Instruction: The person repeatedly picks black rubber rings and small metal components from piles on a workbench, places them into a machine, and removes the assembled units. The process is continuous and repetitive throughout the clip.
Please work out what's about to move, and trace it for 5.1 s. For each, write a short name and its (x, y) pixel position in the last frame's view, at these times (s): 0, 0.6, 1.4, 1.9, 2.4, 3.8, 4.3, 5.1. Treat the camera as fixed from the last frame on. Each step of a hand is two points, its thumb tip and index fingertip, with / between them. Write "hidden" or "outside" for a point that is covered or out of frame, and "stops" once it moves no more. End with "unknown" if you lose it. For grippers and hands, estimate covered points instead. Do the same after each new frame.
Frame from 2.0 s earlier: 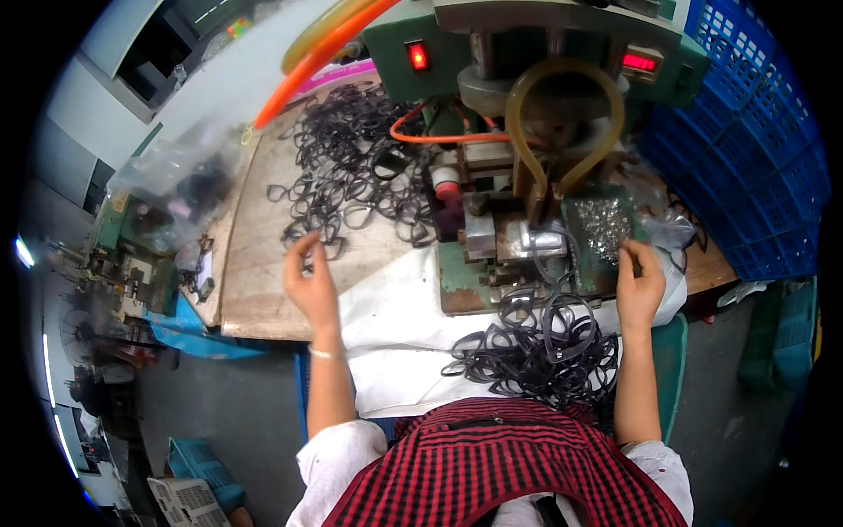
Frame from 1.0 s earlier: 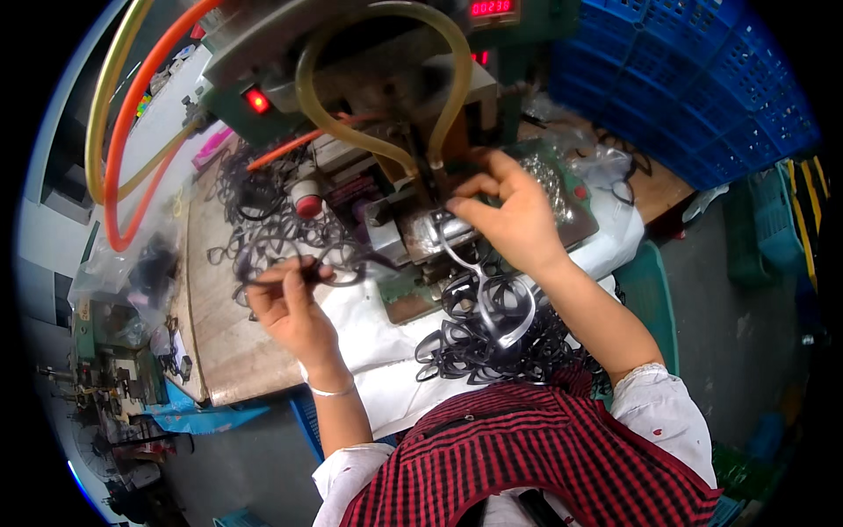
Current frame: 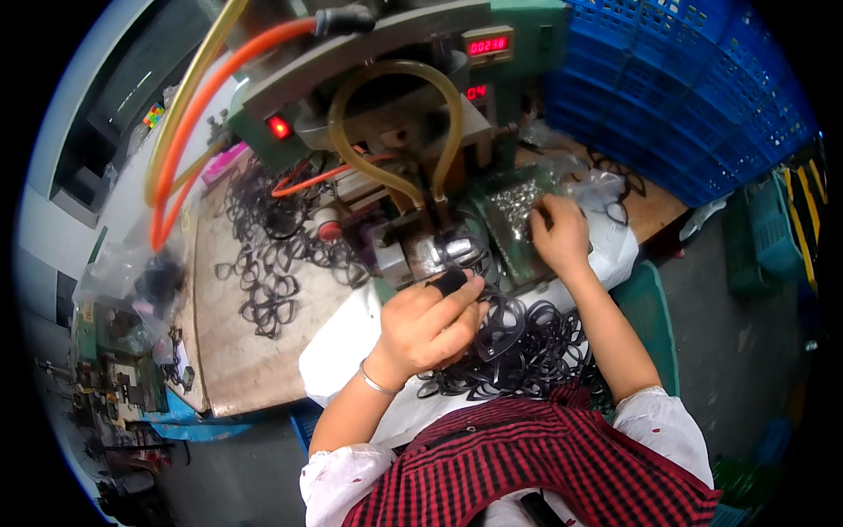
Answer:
black plastic eyeglass frame: (487, 292) (480, 301) (486, 290) (487, 292) (487, 293) (456, 296) (483, 291) (483, 290)
left hand: (476, 301)/(472, 308) (476, 321)/(469, 322) (474, 303)/(471, 306) (435, 368)/(429, 348) (497, 290)/(486, 287) (467, 274)/(501, 292) (473, 277)/(506, 286) (320, 293)/(321, 282)
right hand: (537, 210)/(541, 208) (545, 236)/(537, 232) (544, 206)/(540, 200) (539, 221)/(537, 213) (526, 234)/(522, 216) (543, 239)/(550, 228) (537, 210)/(537, 204) (564, 238)/(563, 229)

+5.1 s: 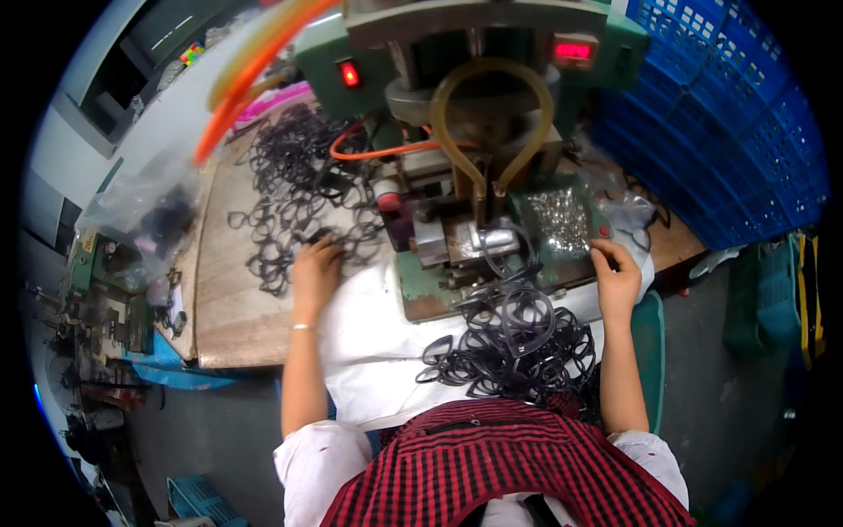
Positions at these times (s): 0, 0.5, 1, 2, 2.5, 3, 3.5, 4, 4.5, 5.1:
black plastic eyeglass frame: (323, 245) (309, 245) (368, 230) (512, 288) (512, 288) (512, 288) hidden hidden hidden hidden
black plastic eyeglass frame: hidden hidden hidden hidden (349, 251) (331, 265) (354, 174) (515, 295) (520, 285) (509, 286)
left hand: (334, 259)/(336, 248) (302, 247)/(303, 240) (392, 241)/(400, 230) (485, 346)/(460, 306) (367, 257)/(352, 252) (338, 272)/(331, 245) (360, 199)/(361, 188) (500, 297)/(515, 294) (512, 319)/(519, 296) (328, 258)/(330, 248)
right hand: (591, 250)/(591, 242) (496, 218)/(507, 178) (492, 253)/(503, 197) (579, 222)/(579, 218) (572, 225)/(572, 218) (499, 220)/(509, 184) (487, 233)/(504, 180) (566, 240)/(572, 234) (559, 223)/(564, 215) (567, 222)/(566, 212)

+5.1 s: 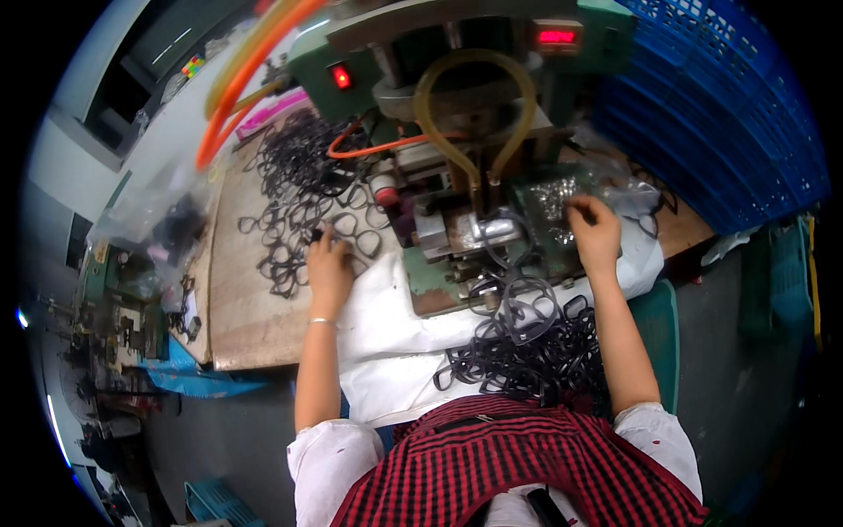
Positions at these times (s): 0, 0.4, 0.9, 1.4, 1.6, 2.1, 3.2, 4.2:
black plastic eyeglass frame: hidden (322, 242) (347, 180) (520, 284) (524, 278) (529, 280) hidden hidden
black plastic eyeglass frame: hidden hidden hidden hidden hidden hidden (365, 213) (526, 270)
left hand: (342, 256)/(344, 246) (330, 231)/(330, 238) (350, 193)/(348, 185) (515, 284)/(515, 283) (514, 284)/(514, 281) (347, 252)/(339, 232) (341, 225)/(336, 214) (515, 287)/(519, 284)
right hand: (575, 213)/(574, 203) (552, 219)/(547, 211) (488, 218)/(497, 178) (576, 215)/(579, 208) (582, 203)/(584, 198) (584, 214)/(585, 204) (500, 212)/(511, 177) (583, 207)/(583, 200)

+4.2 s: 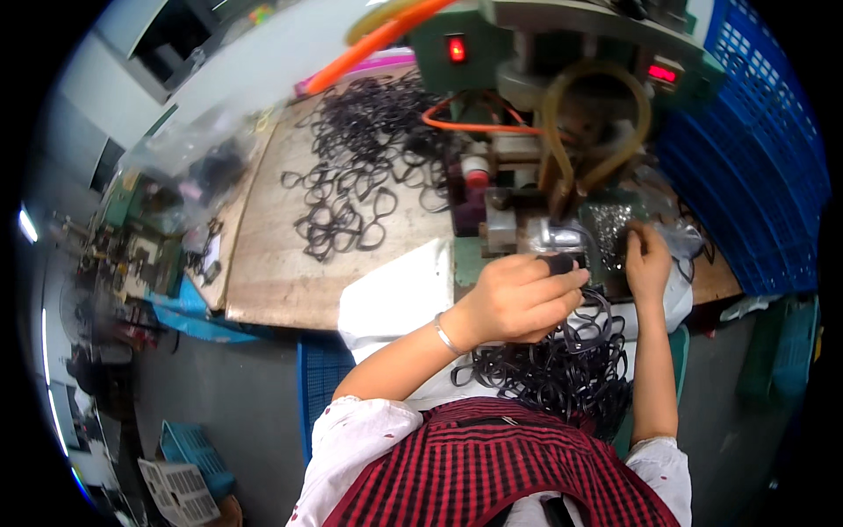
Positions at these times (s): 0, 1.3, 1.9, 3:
black plastic eyeglass frame: hidden (364, 234) (395, 152) (576, 289)
left hand: (568, 298)/(575, 296) (369, 227)/(366, 222) (477, 169)/(484, 144) (468, 237)/(434, 204)
right hand: (633, 234)/(633, 228) (574, 219)/(585, 189) (566, 232)/(580, 192) (621, 239)/(622, 232)

